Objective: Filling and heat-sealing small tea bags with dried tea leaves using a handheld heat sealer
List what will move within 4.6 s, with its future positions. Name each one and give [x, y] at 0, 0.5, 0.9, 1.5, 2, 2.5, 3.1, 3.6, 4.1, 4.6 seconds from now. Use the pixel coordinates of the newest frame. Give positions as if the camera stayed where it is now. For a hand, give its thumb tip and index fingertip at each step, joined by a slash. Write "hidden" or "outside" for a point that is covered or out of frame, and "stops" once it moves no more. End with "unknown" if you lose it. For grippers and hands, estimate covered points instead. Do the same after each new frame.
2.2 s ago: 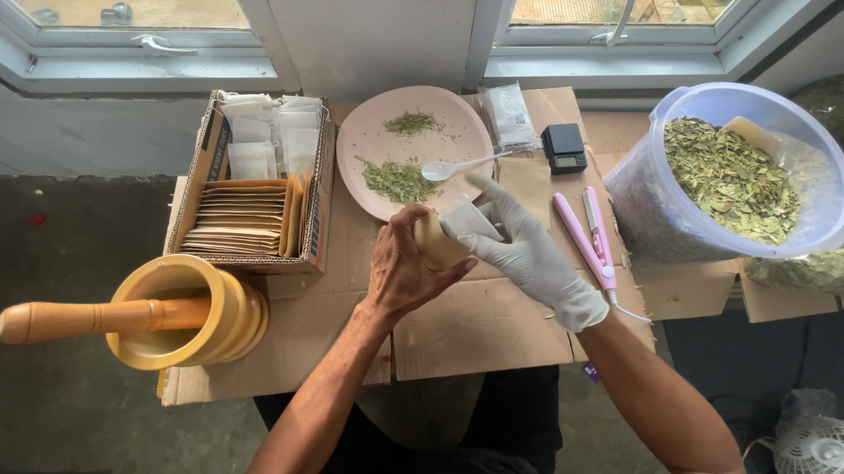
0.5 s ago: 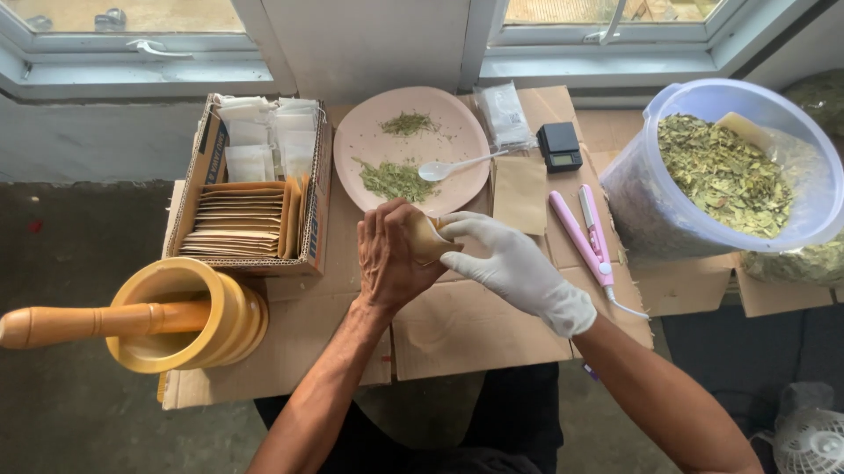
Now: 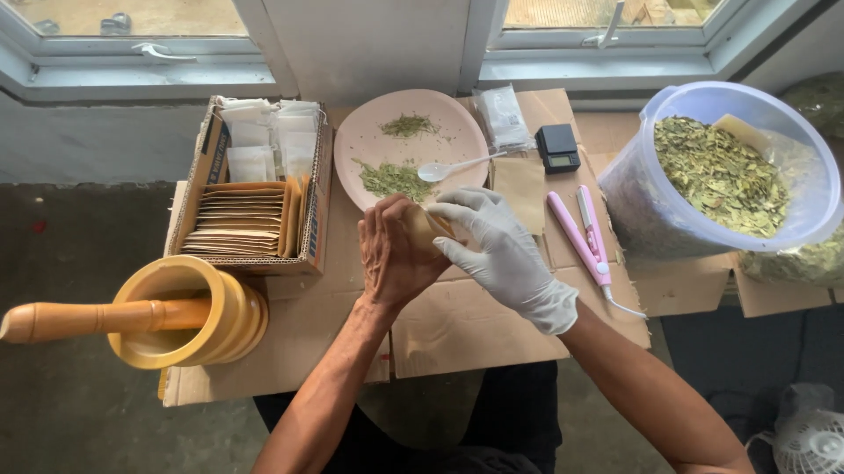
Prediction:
brown paper pouch: [427, 230] [423, 230] [418, 232] [426, 233] [422, 234] [438, 243] [446, 231] [455, 233] [449, 232] [437, 245]
left hand: [454, 246]/[412, 209] [447, 246]/[407, 207] [437, 242]/[411, 210] [443, 244]/[418, 220] [445, 245]/[415, 225] [433, 268]/[439, 260] [434, 261]/[427, 265] [440, 261]/[445, 237] [436, 259]/[441, 226] [429, 234]/[436, 221]
right hand: [434, 243]/[429, 206] [443, 244]/[435, 216] [435, 249]/[434, 234] [421, 260]/[425, 232] [401, 270]/[413, 255] [446, 264]/[447, 250] [492, 244]/[509, 172] [474, 220]/[472, 188] [467, 238]/[458, 215] [456, 247]/[455, 235]

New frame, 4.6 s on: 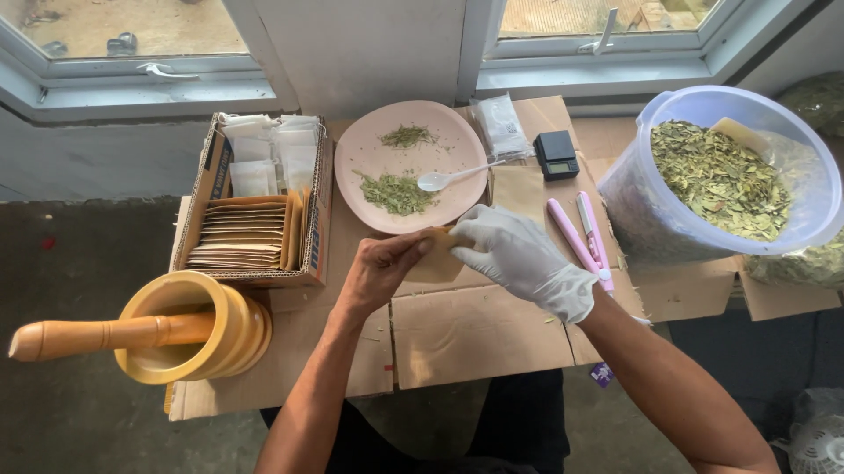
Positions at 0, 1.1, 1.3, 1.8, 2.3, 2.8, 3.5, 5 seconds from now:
brown paper pouch: [437, 255] [435, 269] [439, 264] [439, 274] [443, 271] [440, 260] [431, 235] [446, 261]
pink handheld heat sealer: [585, 242] [585, 242] [585, 242] [585, 242] [585, 242] [585, 242] [604, 215] [478, 239]
left hand: [428, 245]/[435, 231] [432, 237]/[432, 233] [428, 233]/[428, 231] [432, 233]/[437, 232] [438, 245]/[441, 238] [420, 258]/[428, 255] [398, 234]/[415, 231] [439, 272]/[432, 223]
right hand: [456, 256]/[454, 244] [441, 242]/[444, 244] [447, 235]/[450, 239] [450, 240]/[454, 242] [460, 242]/[463, 245] [526, 216]/[543, 188] [596, 244]/[616, 211] [480, 267]/[484, 242]

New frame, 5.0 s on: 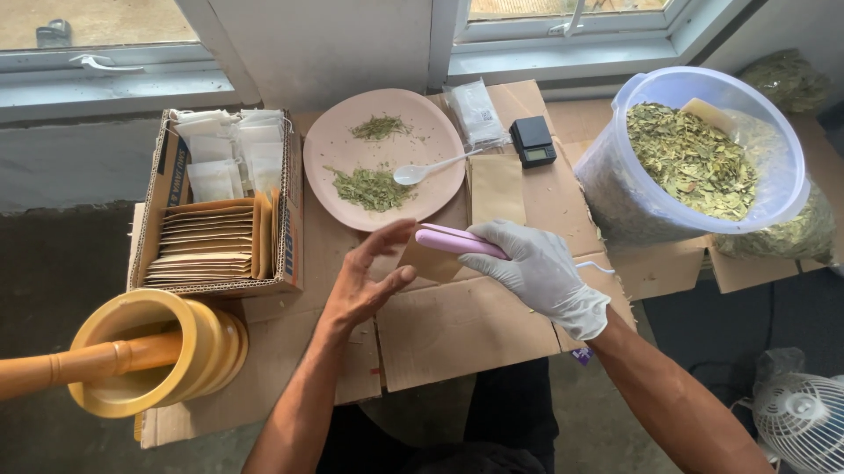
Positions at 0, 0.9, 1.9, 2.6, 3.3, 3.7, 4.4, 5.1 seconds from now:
brown paper pouch: [429, 259] [423, 253] [435, 242] [434, 236] [435, 236] [425, 249] [416, 250] [416, 253]
left hand: [422, 273]/[412, 221] [437, 263]/[438, 237] [442, 260]/[438, 233] [439, 257]/[440, 233] [439, 256]/[438, 231] [442, 260]/[439, 233] [442, 263]/[440, 234] [438, 265]/[434, 239]

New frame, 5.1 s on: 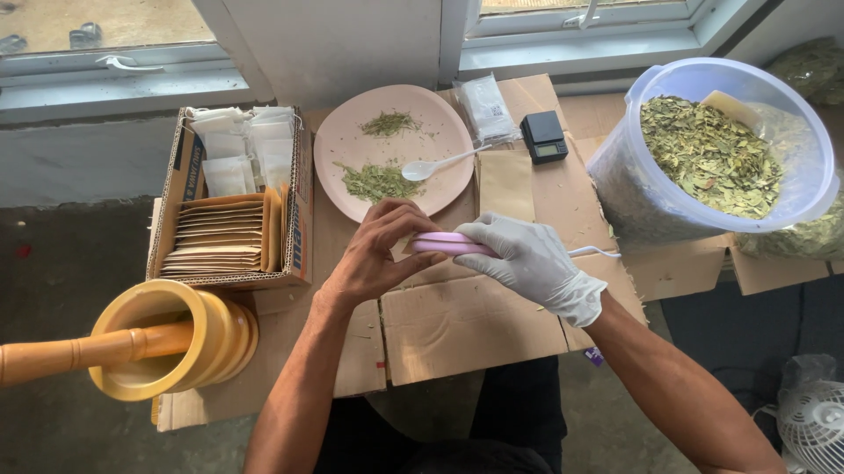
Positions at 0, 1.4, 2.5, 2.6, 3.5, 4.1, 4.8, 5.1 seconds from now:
pink handheld heat sealer: [455, 244] [463, 233] [465, 223] stops
left hand: [443, 261]/[440, 235] [436, 255]/[434, 229] [421, 233]/[420, 263] [422, 231]/[425, 263] [417, 235]/[440, 233] [406, 244]/[428, 238] [408, 242]/[432, 242] [414, 239]/[435, 237]
right hand: [458, 261]/[459, 239] [461, 249]/[458, 231] [471, 238]/[473, 212] [472, 237]/[472, 211] [471, 240]/[473, 213] [466, 242]/[467, 218] stops

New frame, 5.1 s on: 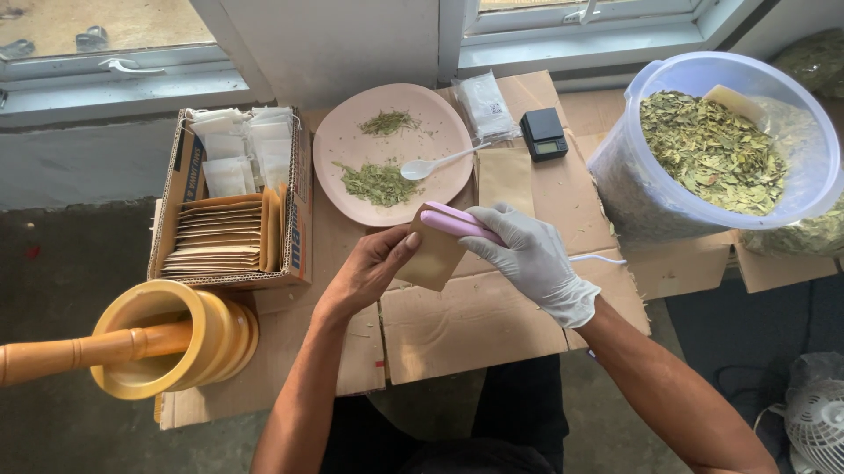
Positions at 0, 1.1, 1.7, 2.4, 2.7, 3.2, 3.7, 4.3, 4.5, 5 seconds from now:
brown paper pouch: [430, 253] [422, 254] [303, 230] [218, 214] [247, 217] [267, 211] [275, 214] [281, 223] stops
pink handheld heat sealer: [462, 222] [502, 214] [594, 235] [653, 267] [594, 247] [581, 243] [572, 238] [556, 241] stops
left hand: [410, 237]/[432, 236] [395, 244]/[414, 260] [280, 232]/[305, 241] [200, 211]/[204, 261] [232, 207]/[240, 225] [250, 204]/[247, 193] [265, 212]/[258, 199] [297, 208]/[266, 181] [316, 212]/[265, 185] [203, 136]/[212, 133]
right hand: [464, 241]/[464, 216] [500, 238]/[512, 185] [577, 245]/[601, 209] [628, 251]/[653, 225] [575, 232]/[603, 212] [556, 232]/[594, 197] [549, 235]/[586, 198] [543, 235]/[579, 198] [543, 234]/[580, 196] [572, 218]/[601, 183]

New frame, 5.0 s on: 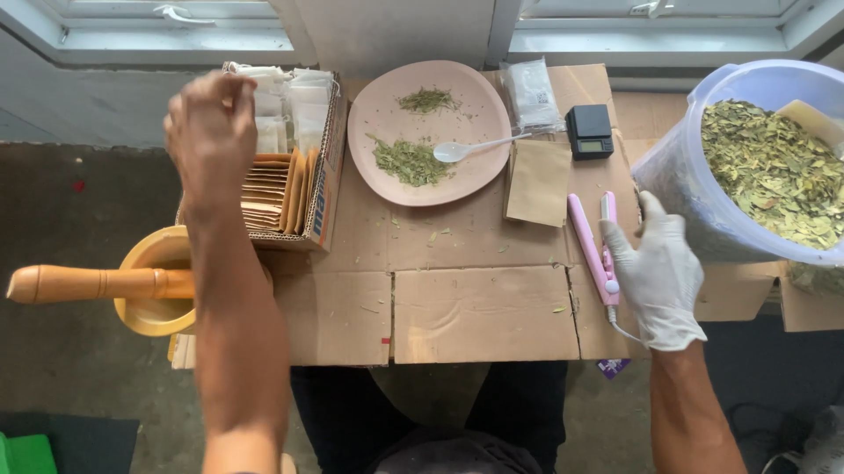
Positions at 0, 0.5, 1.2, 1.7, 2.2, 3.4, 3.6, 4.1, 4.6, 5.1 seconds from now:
white tea bag: [310, 125] [310, 125] [304, 124] [298, 118] [296, 46] [482, 266] [475, 274] [439, 276] [438, 264] [439, 247]
left hand: [244, 89]/[253, 87] [320, 140]/[280, 125] [298, 153]/[279, 113] [296, 116]/[288, 114] [299, 51]/[283, 52] [399, 239]/[397, 253] [452, 310]/[447, 293] [451, 284]/[431, 228] [445, 266]/[410, 211] [442, 247]/[420, 190]
right hand: [608, 223]/[645, 190] [514, 268]/[514, 242] [508, 265]/[501, 249] [508, 265]/[501, 253] [510, 263]/[503, 249] [503, 254]/[500, 250] [494, 252]/[495, 250] [478, 259]/[471, 255] [480, 241]/[489, 221] [574, 252]/[629, 222]

